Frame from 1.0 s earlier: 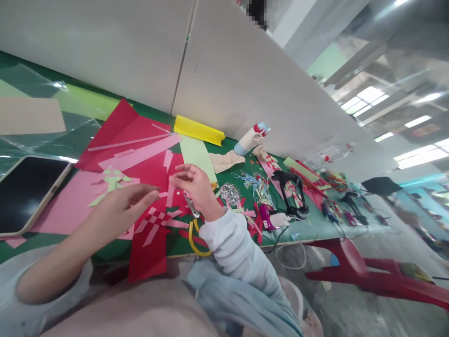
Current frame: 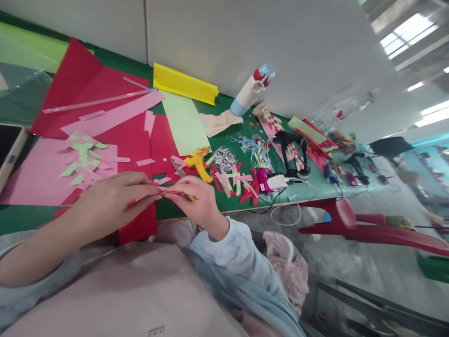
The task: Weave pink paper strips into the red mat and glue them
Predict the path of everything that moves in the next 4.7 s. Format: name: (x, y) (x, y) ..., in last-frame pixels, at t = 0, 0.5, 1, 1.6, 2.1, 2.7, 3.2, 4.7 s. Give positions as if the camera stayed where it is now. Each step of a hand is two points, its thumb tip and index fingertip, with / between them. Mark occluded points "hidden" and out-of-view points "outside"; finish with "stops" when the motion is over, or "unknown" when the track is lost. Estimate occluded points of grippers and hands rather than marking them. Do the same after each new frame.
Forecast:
short pink paper strip: (162, 189) (167, 187) (168, 185) (168, 186) (176, 170) (149, 196) (130, 229) (138, 203)
red and pink woven paper mat: (79, 190) (79, 190) (79, 190) (79, 190) (79, 190) (79, 190) (79, 190) (100, 194)
left hand: (156, 194)/(158, 196) (167, 190)/(158, 196) (164, 189)/(159, 196) (165, 187)/(159, 195) (156, 153)/(154, 159) (148, 194)/(140, 209) (117, 232)/(120, 238) (94, 217)/(96, 205)
right hand: (164, 193)/(160, 193) (163, 192)/(167, 188) (164, 190)/(166, 188) (160, 193)/(164, 187) (170, 171)/(171, 173) (148, 195)/(152, 200) (134, 227)/(142, 228) (149, 205)/(149, 197)

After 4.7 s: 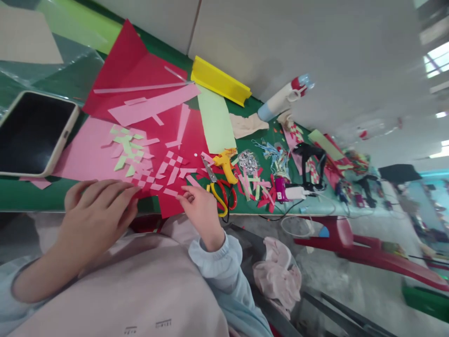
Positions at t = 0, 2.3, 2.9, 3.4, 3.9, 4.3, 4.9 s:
yellow hot glue gun: (225, 161) (225, 161) (225, 161) (226, 159) (247, 175) (209, 205) (202, 203)

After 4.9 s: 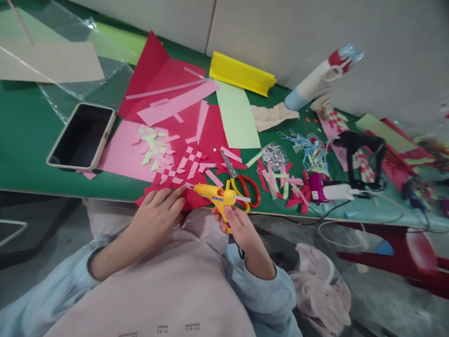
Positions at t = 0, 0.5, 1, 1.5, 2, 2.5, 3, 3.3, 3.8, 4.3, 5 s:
left hand: (177, 210)/(182, 204) (178, 211)/(182, 207) (178, 212)/(182, 206) (176, 213)/(183, 206) (176, 214)/(183, 207) (174, 214)/(182, 206) (179, 217)/(184, 206) (181, 219)/(182, 207) (185, 222)/(184, 205) (181, 218)/(183, 206) (180, 217)/(184, 207)
right hand: (223, 203)/(213, 213) (222, 205)/(218, 220) (220, 204)/(219, 220) (218, 204)/(221, 221) (217, 202)/(221, 219) (217, 202)/(220, 219) (218, 201)/(217, 216) (216, 201)/(219, 218) (215, 201)/(219, 217) (217, 201)/(216, 216) (217, 199)/(215, 209)

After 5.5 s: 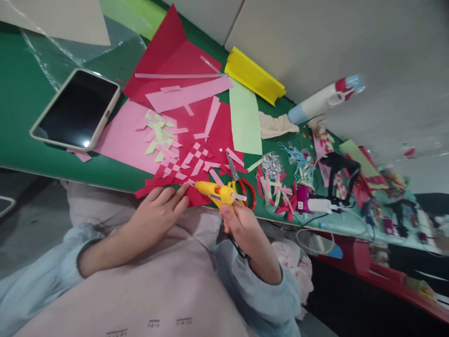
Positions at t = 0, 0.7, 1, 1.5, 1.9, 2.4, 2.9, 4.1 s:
yellow hot glue gun: (220, 193) (221, 192) (218, 198) (212, 210) stops
left hand: (180, 213)/(183, 204) (176, 209)/(182, 203) (197, 218)/(186, 225) (246, 253)/(208, 262) (234, 233)/(207, 250) (234, 233)/(211, 251) (233, 236)/(211, 253) (231, 236)/(212, 255)
right hand: (221, 202)/(219, 214) (223, 202)/(219, 213) (220, 209)/(217, 216) (214, 227)/(210, 216) (211, 223)/(208, 214) (211, 222)/(205, 216) stops

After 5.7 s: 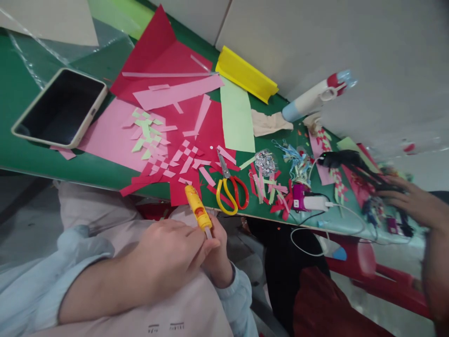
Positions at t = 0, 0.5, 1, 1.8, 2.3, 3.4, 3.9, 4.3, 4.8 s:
yellow hot glue gun: (199, 209) (202, 209) (205, 208) (208, 202) (210, 202) (205, 198) (205, 197) (207, 198) (209, 199)
left hand: (213, 240)/(191, 253) (177, 207)/(165, 212) (157, 203)/(175, 187) (153, 205)/(175, 189) (165, 202)/(174, 186) (155, 204)/(174, 187) stops
right hand: (192, 227)/(195, 219) (198, 224)/(196, 217) (203, 220)/(201, 222) (209, 214)/(203, 216) (209, 213)/(201, 216) (208, 209)/(204, 226) (206, 210)/(203, 224) unknown

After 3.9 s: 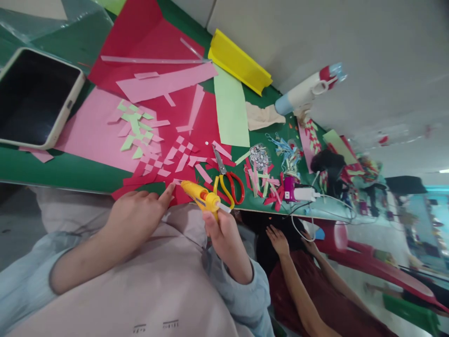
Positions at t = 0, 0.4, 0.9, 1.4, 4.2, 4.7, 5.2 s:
yellow hot glue gun: (203, 197) (205, 198) (207, 199) (211, 197) (187, 210) (207, 208) (210, 206)
left hand: (151, 205)/(170, 186) (151, 206)/(169, 187) (151, 205)/(170, 187) (156, 204)/(171, 187) (184, 260)/(191, 239) (181, 246)/(175, 243) (159, 203)/(170, 189)

